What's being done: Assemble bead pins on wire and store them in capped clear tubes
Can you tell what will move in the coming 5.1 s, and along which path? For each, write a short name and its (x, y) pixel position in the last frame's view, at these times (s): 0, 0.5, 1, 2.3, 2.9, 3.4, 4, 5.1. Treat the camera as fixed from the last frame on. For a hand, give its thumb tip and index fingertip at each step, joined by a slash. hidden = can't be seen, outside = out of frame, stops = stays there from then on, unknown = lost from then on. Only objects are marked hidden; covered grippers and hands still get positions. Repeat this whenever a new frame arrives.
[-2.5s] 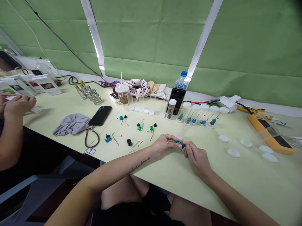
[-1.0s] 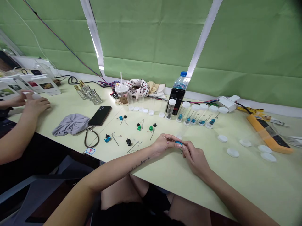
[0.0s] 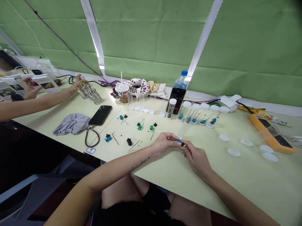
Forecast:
blue and black bead pin on wire: (181, 143) (182, 143) (183, 141) (185, 148) (186, 142) (201, 123) (192, 124) (183, 127)
left hand: (181, 145)/(180, 141) (183, 147)/(181, 141) (183, 142)/(183, 140) (186, 147)/(192, 152) (186, 145)/(189, 143) (183, 133)/(178, 124) (185, 138)/(185, 129) (182, 135)/(184, 126)
right hand: (184, 148)/(181, 144) (185, 147)/(182, 147) (185, 147)/(184, 153) (206, 143)/(196, 141) (199, 144)/(195, 146) (221, 118)/(214, 122) (200, 115)/(197, 120) (197, 122)/(189, 124)

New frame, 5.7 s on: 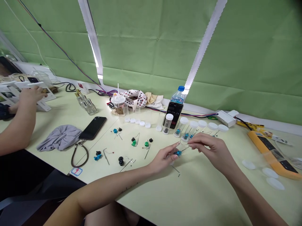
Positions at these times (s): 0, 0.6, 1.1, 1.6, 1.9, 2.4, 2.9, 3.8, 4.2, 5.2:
blue and black bead pin on wire: (179, 153) (167, 152) (167, 152) (170, 153) (171, 155) (173, 153) (173, 152) (170, 157) (171, 157) (182, 171)
clear plastic tube: (176, 153) (171, 147) (168, 146) (175, 151) (177, 152) (177, 150) (177, 149) (180, 152) (179, 153) (187, 167)
white tube cap: (224, 159) (224, 159) (224, 159) (224, 159) (224, 159) (224, 159) (220, 158) (191, 146) (189, 147) (193, 162)
thin metal rod: (176, 169) (176, 169) (174, 167) (181, 159) (189, 146) (177, 150) (178, 149) (178, 153) (177, 155) (215, 150)
left hand: (178, 156)/(181, 142) (174, 150)/(177, 140) (169, 144)/(169, 137) (177, 159)/(177, 146) (178, 161)/(180, 146) (177, 158)/(178, 145) (179, 158)/(178, 145) (182, 160)/(182, 148) (181, 162)/(182, 149) (188, 179)/(193, 173)
right hand: (193, 144)/(189, 146) (189, 144)/(180, 142) (184, 170)/(182, 175) (191, 161)/(190, 166) (200, 149)/(195, 148) (225, 139)/(220, 140) (218, 155)/(221, 156) (196, 148)/(186, 141) (195, 150)/(183, 142) (181, 162)/(178, 143)

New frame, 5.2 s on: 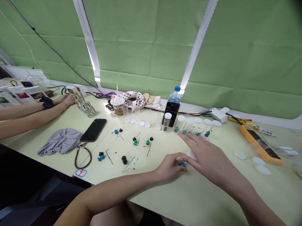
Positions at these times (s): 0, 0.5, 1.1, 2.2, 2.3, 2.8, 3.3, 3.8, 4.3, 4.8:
blue and black bead pin on wire: (183, 164) (221, 144) (215, 140) stops
clear plastic tube: (187, 160) (229, 139) (221, 135) stops
white tube cap: (193, 155) (239, 132) (229, 128) stops
thin metal rod: (212, 144) (227, 141) (220, 137) stops
clear plastic tube: (249, 148) (249, 148) (249, 148) (185, 146) (183, 147) (181, 138) stops
green bead: (148, 143) (148, 143) (148, 143) (148, 143) (149, 142) (145, 134) (145, 134) (159, 154) (190, 176) (190, 176)
left hand: (189, 171)/(193, 165) (190, 169)/(184, 150) (189, 168)/(186, 152) (147, 144)/(147, 140) (147, 145)/(147, 142) (148, 137)/(147, 136) (147, 137)/(147, 137) (159, 157)/(159, 157) (160, 140)/(158, 138) (145, 126)/(147, 127)
right hand: (182, 155)/(178, 139) (236, 134)/(235, 130) unknown

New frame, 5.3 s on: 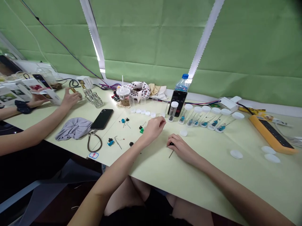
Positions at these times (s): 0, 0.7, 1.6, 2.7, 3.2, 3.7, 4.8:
green bead: (194, 159) (194, 159) (194, 159) (172, 144) (172, 145) (172, 144) hidden
black bead: (172, 144) (178, 147) (178, 147) (178, 147) (178, 147) (178, 147) hidden
thin metal rod: (171, 154) (179, 156) (179, 156) (179, 156) (176, 155) (177, 158) (184, 142)
bent wire pin: (175, 147) (175, 147) (175, 147) (175, 147) (175, 147) (175, 147) (180, 141)
left hand: (164, 122)/(165, 125) (147, 132)/(149, 133) (166, 137)/(168, 140) (168, 140)/(171, 141) (172, 134)/(170, 135) (177, 151)/(176, 142) (181, 144)/(182, 144)
right hand: (169, 145)/(168, 147) (193, 140)/(189, 140) (191, 144)/(188, 146) (177, 145)/(174, 143) (182, 149)/(182, 149) (184, 150)/(182, 154) (184, 145)/(182, 142)

